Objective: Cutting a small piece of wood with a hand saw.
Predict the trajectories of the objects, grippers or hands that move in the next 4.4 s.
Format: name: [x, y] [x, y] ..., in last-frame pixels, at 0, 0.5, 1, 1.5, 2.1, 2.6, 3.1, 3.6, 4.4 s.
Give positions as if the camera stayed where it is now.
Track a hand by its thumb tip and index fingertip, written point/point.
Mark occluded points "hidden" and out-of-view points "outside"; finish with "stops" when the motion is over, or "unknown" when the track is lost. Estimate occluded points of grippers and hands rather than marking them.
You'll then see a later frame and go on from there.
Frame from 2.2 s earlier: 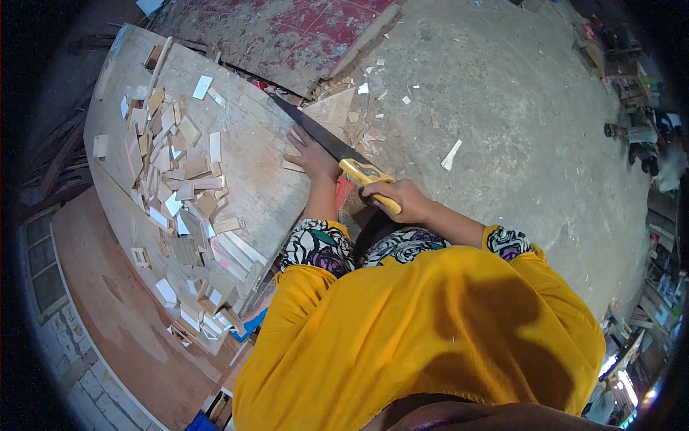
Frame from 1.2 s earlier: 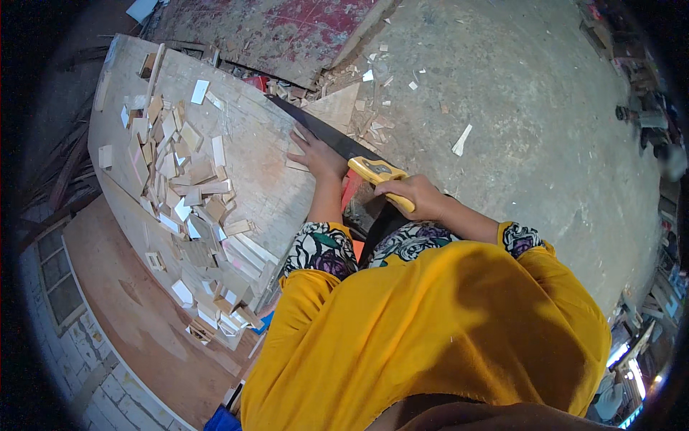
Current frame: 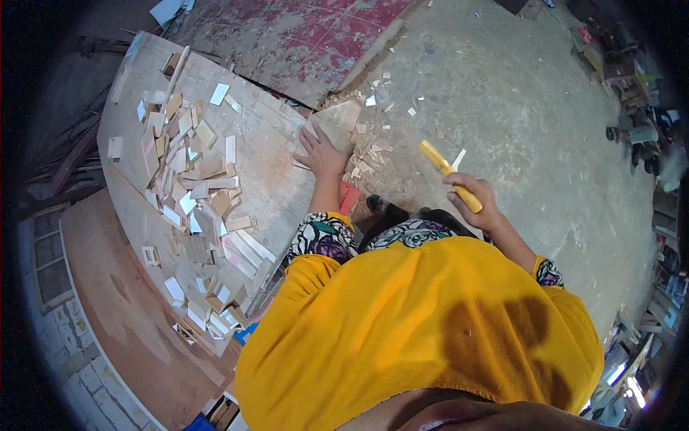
hand saw with yellow handle: [426, 149] [420, 162] [386, 155] [388, 144] [379, 152] [379, 151] [383, 155] [389, 158] [390, 167]
thin tan plywood piece: [334, 126] [325, 134] [336, 146] [340, 130] [351, 114] stops
left hand: [354, 147]/[314, 122] [337, 152]/[306, 141] [324, 152]/[322, 106] [346, 144]/[310, 132] [354, 144]/[319, 125] [360, 157]/[323, 123] stops
right hand: [451, 197]/[446, 183] [450, 209]/[442, 192] [424, 195]/[413, 179] [431, 191]/[421, 172] [424, 195]/[414, 175] [417, 189]/[409, 172] [421, 198]/[413, 182] [427, 201]/[420, 185] [424, 209]/[419, 197]

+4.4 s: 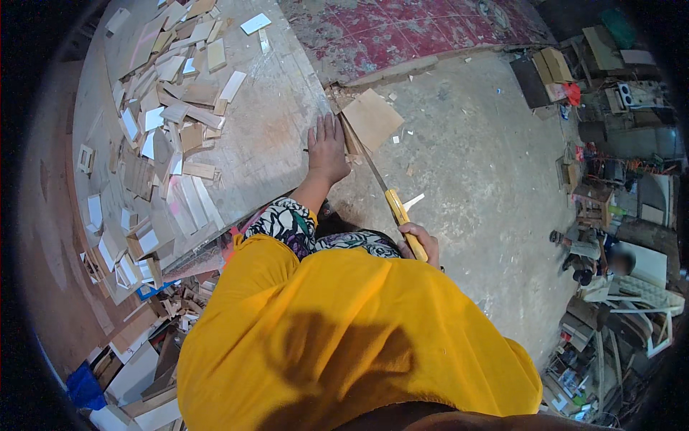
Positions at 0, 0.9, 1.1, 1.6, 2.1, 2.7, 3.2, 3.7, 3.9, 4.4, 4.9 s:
hand saw with yellow handle: [386, 191] [380, 183] [381, 186] [375, 172] [374, 171] [387, 183] [384, 171] [382, 171] [358, 128] [366, 144] [373, 165]
right hand: [399, 241]/[403, 230] [392, 238]/[395, 222] [393, 239]/[394, 225] [388, 223]/[390, 208] [387, 222]/[388, 207] [399, 233]/[401, 218] [397, 220]/[398, 204] [397, 220]/[398, 203] [377, 181]/[377, 164] [382, 198]/[384, 181] [385, 221]/[386, 206]

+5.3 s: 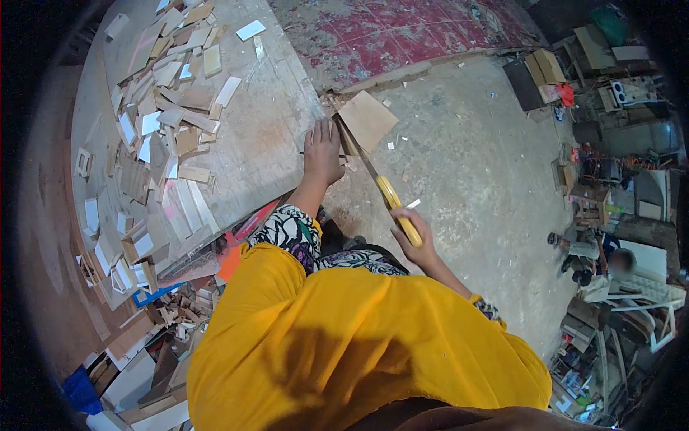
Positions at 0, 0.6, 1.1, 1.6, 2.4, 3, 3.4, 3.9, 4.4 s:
hand saw with yellow handle: [377, 178] [350, 133] [350, 136] [351, 129] [377, 175] [361, 146] [366, 156] stops
right hand: [392, 225]/[393, 210] [366, 183]/[367, 166] [366, 185]/[367, 169] [368, 178]/[369, 161] [389, 223]/[391, 206] [376, 201]/[377, 183] [378, 207]/[380, 190] [379, 207]/[382, 188] [383, 209]/[384, 190]

